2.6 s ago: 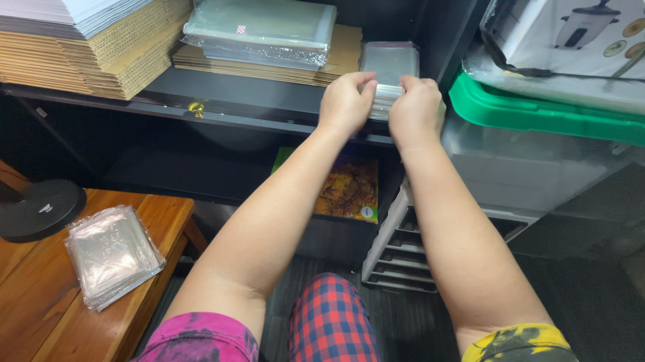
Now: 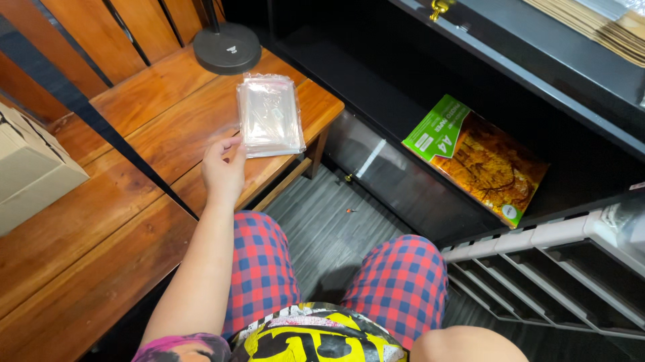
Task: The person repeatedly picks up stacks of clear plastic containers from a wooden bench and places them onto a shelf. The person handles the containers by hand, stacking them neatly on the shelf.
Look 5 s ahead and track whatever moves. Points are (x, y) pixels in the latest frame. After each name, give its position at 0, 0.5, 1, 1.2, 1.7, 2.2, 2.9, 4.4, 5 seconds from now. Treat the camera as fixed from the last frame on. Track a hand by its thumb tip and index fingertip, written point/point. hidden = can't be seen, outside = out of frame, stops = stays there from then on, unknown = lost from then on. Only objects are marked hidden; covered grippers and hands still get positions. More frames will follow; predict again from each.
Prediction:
pack of clear plastic bags: (269, 116) (269, 116) (269, 116) (269, 116) (269, 116) (275, 115) (274, 112) (299, 68) (498, 7)
left hand: (246, 151)/(241, 144) (240, 152)/(238, 145) (237, 142)/(237, 136) (245, 140)/(245, 135) (254, 140)/(249, 135) (257, 140)/(248, 133) (259, 134)/(253, 132) (288, 118)/(271, 99) (478, 78)/(468, 36)

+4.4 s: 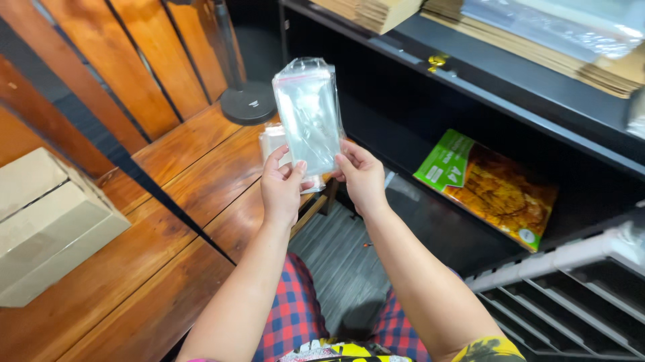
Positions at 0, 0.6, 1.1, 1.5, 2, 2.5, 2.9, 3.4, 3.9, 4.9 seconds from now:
pack of clear plastic bags: (308, 118) (477, 60) outside outside outside outside outside outside outside hidden
left hand: (302, 162)/(286, 146) (464, 120)/(450, 88) outside outside outside outside outside (491, 155)/(501, 145) (341, 197)/(346, 189) (284, 196)/(277, 179)
right hand: (337, 156)/(340, 141) (521, 128)/(534, 102) outside outside outside outside outside (499, 175)/(508, 151) (353, 208)/(353, 191) (304, 194)/(307, 175)

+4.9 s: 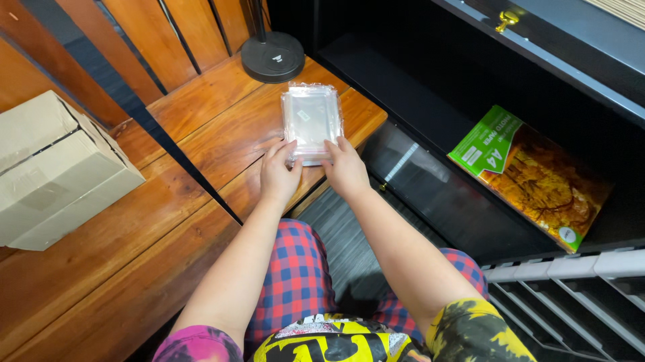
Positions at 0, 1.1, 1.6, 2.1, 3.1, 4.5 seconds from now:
pack of clear plastic bags: (312, 122) (312, 124) (310, 124) (311, 132) (320, 123) outside
left hand: (302, 161)/(295, 142) (299, 163)/(294, 150) (296, 159)/(292, 152) (293, 158)/(280, 149) (310, 155)/(299, 138) outside
right hand: (323, 161)/(328, 141) (326, 158)/(326, 155) (323, 157)/(323, 152) (325, 159)/(338, 149) (343, 154)/(349, 139) outside

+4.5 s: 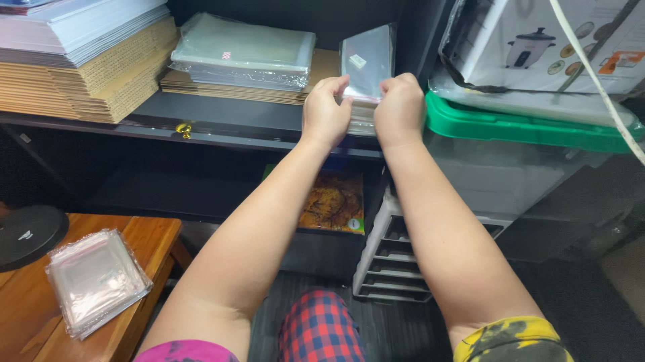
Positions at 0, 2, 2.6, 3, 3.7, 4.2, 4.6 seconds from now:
pack of clear plastic bags: (367, 65) (375, 83) stops
left hand: (350, 99)/(348, 78) (215, 248)/(210, 235) (196, 253)/(190, 241) (178, 259)/(173, 247) (134, 284)/(127, 275) (81, 313)/(71, 305) (66, 318)/(52, 314)

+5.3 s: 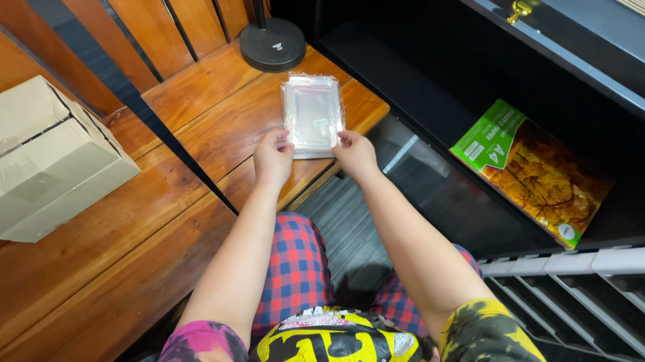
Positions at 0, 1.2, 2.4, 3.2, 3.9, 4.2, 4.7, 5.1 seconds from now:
pack of clear plastic bags: (312, 117) (312, 117) (390, 53) outside outside outside outside outside
left hand: (292, 147)/(286, 134) (299, 143)/(289, 135) (365, 125)/(352, 96) outside outside outside outside outside
right hand: (335, 150)/(339, 135) (327, 143)/(337, 132) (418, 126)/(429, 98) outside outside outside outside outside

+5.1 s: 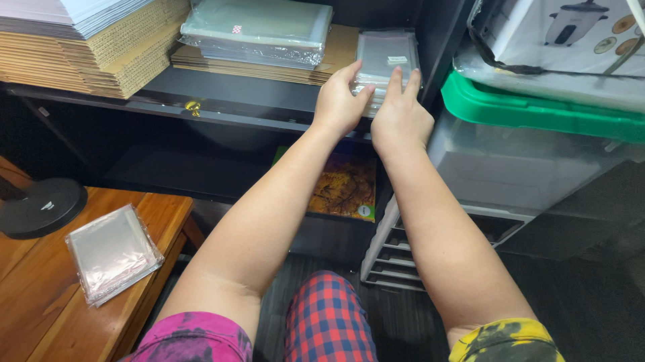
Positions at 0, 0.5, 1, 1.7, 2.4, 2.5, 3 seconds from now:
left hand: (372, 87)/(359, 61) (336, 100)/(335, 79) (245, 186)/(244, 175) (119, 293)/(114, 284) (104, 302)/(83, 290) (106, 302)/(85, 289) (109, 301)/(91, 293)
right hand: (388, 107)/(401, 69) (360, 104)/(364, 69) (241, 175)/(230, 167) (141, 284)/(135, 275) (129, 285)/(122, 264) (130, 284)/(123, 265) (133, 280)/(129, 269)

